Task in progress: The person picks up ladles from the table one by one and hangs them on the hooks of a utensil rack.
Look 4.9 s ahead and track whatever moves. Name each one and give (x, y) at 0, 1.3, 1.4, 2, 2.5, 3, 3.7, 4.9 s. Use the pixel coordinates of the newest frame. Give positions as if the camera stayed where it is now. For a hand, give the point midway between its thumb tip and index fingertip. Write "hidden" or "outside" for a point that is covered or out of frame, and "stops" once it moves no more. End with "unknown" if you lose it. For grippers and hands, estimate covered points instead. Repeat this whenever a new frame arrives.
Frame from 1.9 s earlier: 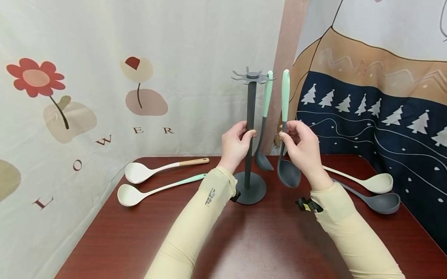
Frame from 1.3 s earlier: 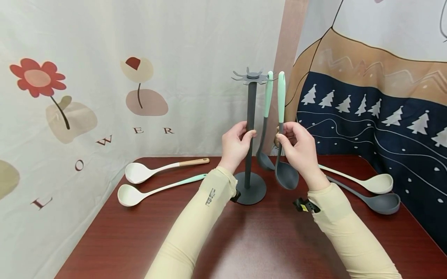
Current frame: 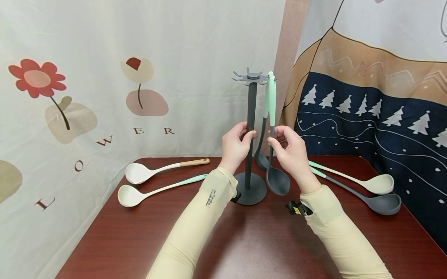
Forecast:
gray ladle with mint handle: (272, 135) (268, 134) (268, 134) (267, 133) (267, 133) (267, 133) (267, 133) (263, 126)
right hand: (264, 136) (260, 137) (260, 137) (262, 137) (268, 141) (284, 150) (299, 162) (313, 163)

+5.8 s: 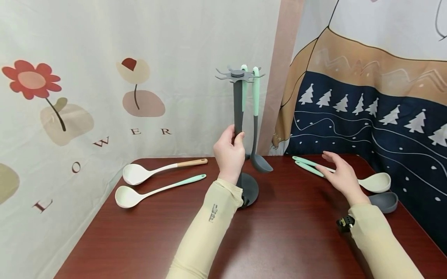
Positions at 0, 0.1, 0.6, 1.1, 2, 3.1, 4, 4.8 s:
right hand: (316, 159) (316, 159) (314, 159) (315, 161) (312, 164) (319, 176) (324, 179) (324, 179)

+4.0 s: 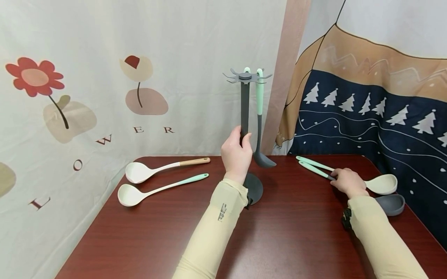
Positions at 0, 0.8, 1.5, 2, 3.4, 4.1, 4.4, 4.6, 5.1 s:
gray ladle with mint handle: (351, 189) (350, 188) (343, 179) (333, 167) (318, 142) (316, 137) (313, 133) (311, 133) (302, 130)
right hand: (328, 180) (329, 180) (323, 168) (320, 158) (309, 135) (309, 132) (307, 129) (305, 128) (297, 126)

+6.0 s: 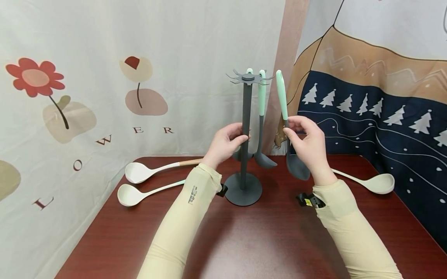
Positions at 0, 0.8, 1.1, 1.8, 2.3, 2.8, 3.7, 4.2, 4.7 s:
gray ladle with mint handle: (287, 128) (280, 129) (277, 129) (271, 130) stops
right hand: (281, 125) (273, 126) (271, 127) (268, 130) (280, 137) (294, 151) (307, 163) (316, 165) (324, 168)

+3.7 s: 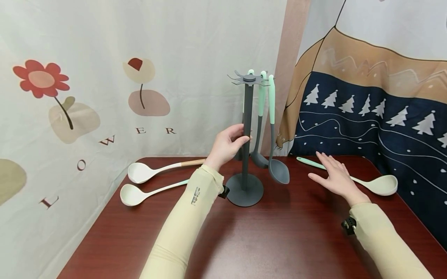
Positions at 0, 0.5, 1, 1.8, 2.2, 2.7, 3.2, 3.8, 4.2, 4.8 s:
right hand: (308, 164) (318, 166) (326, 169) (329, 175) (329, 175) (331, 174) (337, 176) (338, 178) (338, 178) (333, 174)

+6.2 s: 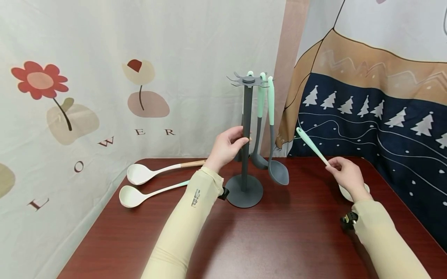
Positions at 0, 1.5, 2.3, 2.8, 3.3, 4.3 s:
cream ladle with mint handle: (331, 168) (314, 154) (307, 146) (296, 143) (284, 143) (268, 148)
right hand: (322, 167) (309, 158) (299, 152) (287, 152) (277, 154) (262, 158)

